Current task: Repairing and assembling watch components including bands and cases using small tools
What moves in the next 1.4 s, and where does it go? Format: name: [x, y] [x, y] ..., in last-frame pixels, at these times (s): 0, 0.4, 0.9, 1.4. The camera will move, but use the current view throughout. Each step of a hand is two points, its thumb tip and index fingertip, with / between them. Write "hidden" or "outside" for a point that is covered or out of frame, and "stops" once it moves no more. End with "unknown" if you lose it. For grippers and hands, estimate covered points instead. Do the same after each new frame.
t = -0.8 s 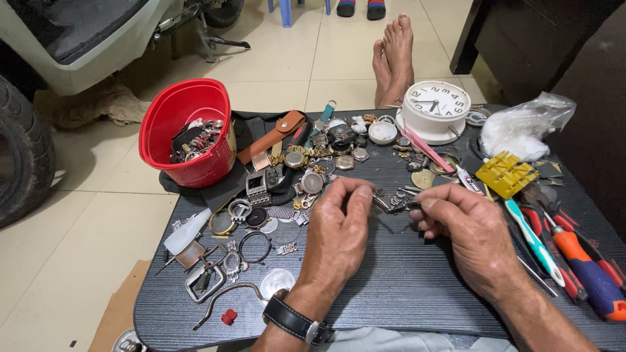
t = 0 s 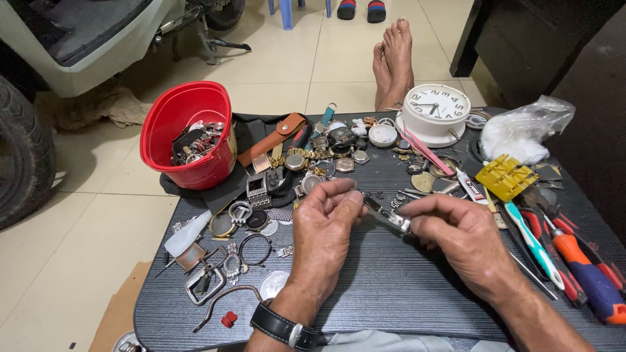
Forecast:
left hand: [359, 201]/[354, 186] [367, 205]/[358, 184] [376, 205]/[381, 213] [354, 202]/[347, 187]
right hand: [419, 229]/[402, 218] [389, 241]/[382, 240] [394, 225]/[389, 232] [392, 236]/[391, 222]

